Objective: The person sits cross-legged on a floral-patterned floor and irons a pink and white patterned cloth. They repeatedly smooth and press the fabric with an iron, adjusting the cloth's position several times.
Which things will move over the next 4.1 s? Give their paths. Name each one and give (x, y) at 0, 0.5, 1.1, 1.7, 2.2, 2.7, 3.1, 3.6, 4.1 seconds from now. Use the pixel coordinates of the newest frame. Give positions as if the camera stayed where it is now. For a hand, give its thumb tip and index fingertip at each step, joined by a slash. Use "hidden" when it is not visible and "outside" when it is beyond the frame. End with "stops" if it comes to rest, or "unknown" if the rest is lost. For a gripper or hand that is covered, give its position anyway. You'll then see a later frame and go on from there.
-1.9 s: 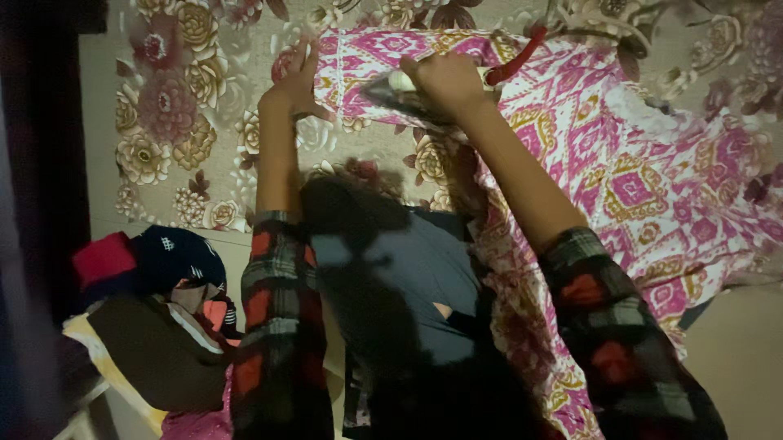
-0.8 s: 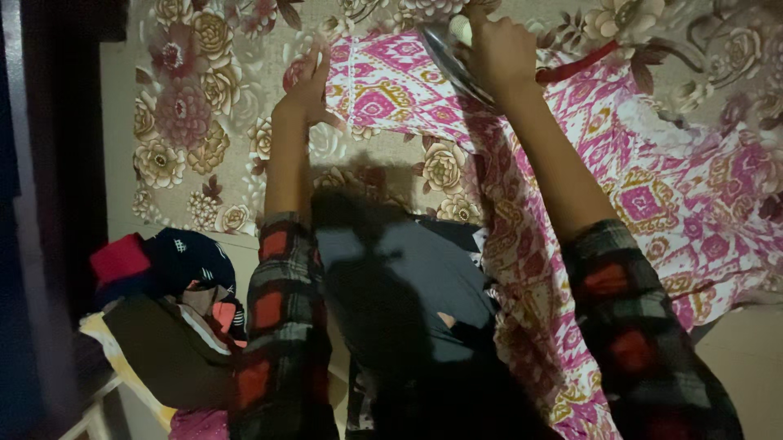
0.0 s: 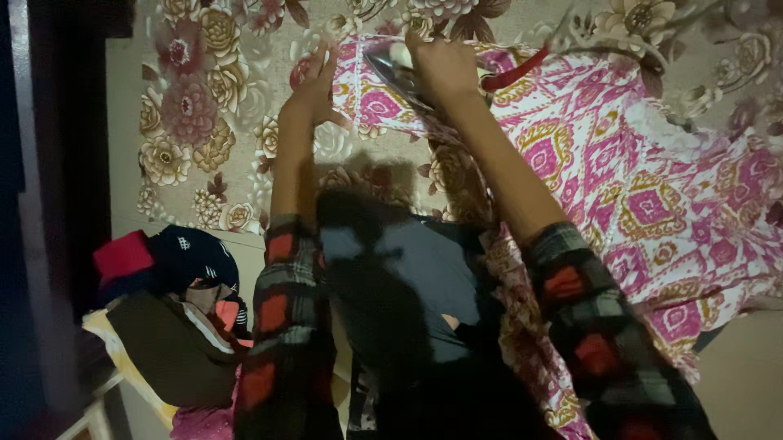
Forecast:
clothes iron with red cord: (411, 73) (432, 95) (457, 110) (460, 110) (460, 62) (416, 120) (404, 84) (392, 82) (411, 110)
right hand: (397, 76)/(417, 49) (416, 99)/(431, 72) (443, 110)/(461, 81) (447, 109)/(464, 80) (449, 54)/(466, 24) (406, 131)/(414, 101) (390, 83)/(408, 56) (376, 84)/(393, 45) (399, 112)/(413, 80)

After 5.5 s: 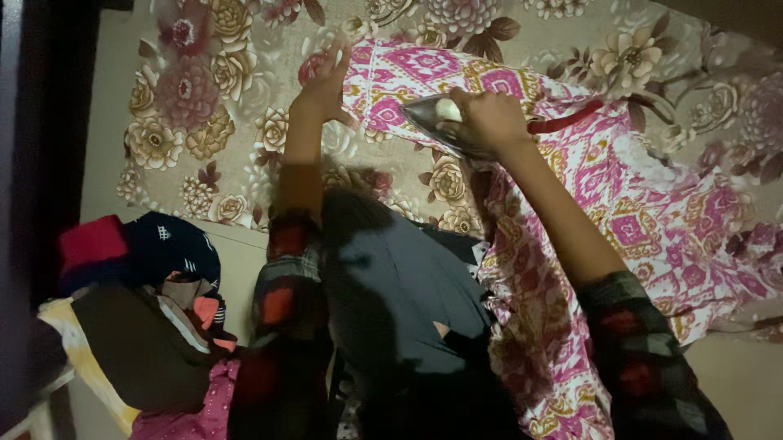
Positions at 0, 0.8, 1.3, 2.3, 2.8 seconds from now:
clothes iron with red cord: (453, 123) (463, 113) (467, 104) (419, 84) (448, 94)
pink and white patterned garment: (596, 218) (605, 211) (618, 210) (590, 216) (595, 217)
right hand: (439, 123)/(456, 96) (453, 117)/(471, 88) (457, 109)/(465, 86) (403, 79)/(431, 59) (437, 84)/(458, 59)

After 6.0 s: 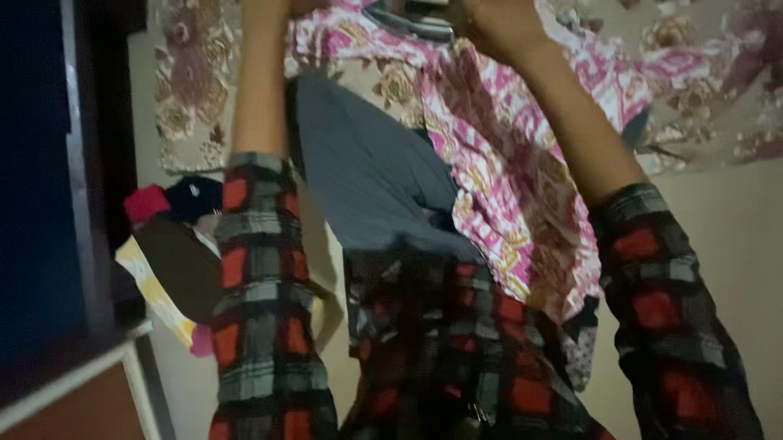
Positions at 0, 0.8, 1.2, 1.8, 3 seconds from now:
clothes iron with red cord: hidden (376, 9) (359, 13) outside outside
pink and white patterned garment: (520, 147) (531, 78) (527, 74) (523, 70) (530, 61)
left hand: (326, 34)/outside (304, 60)/outside (311, 62)/outside (318, 48)/outside (315, 50)/outside

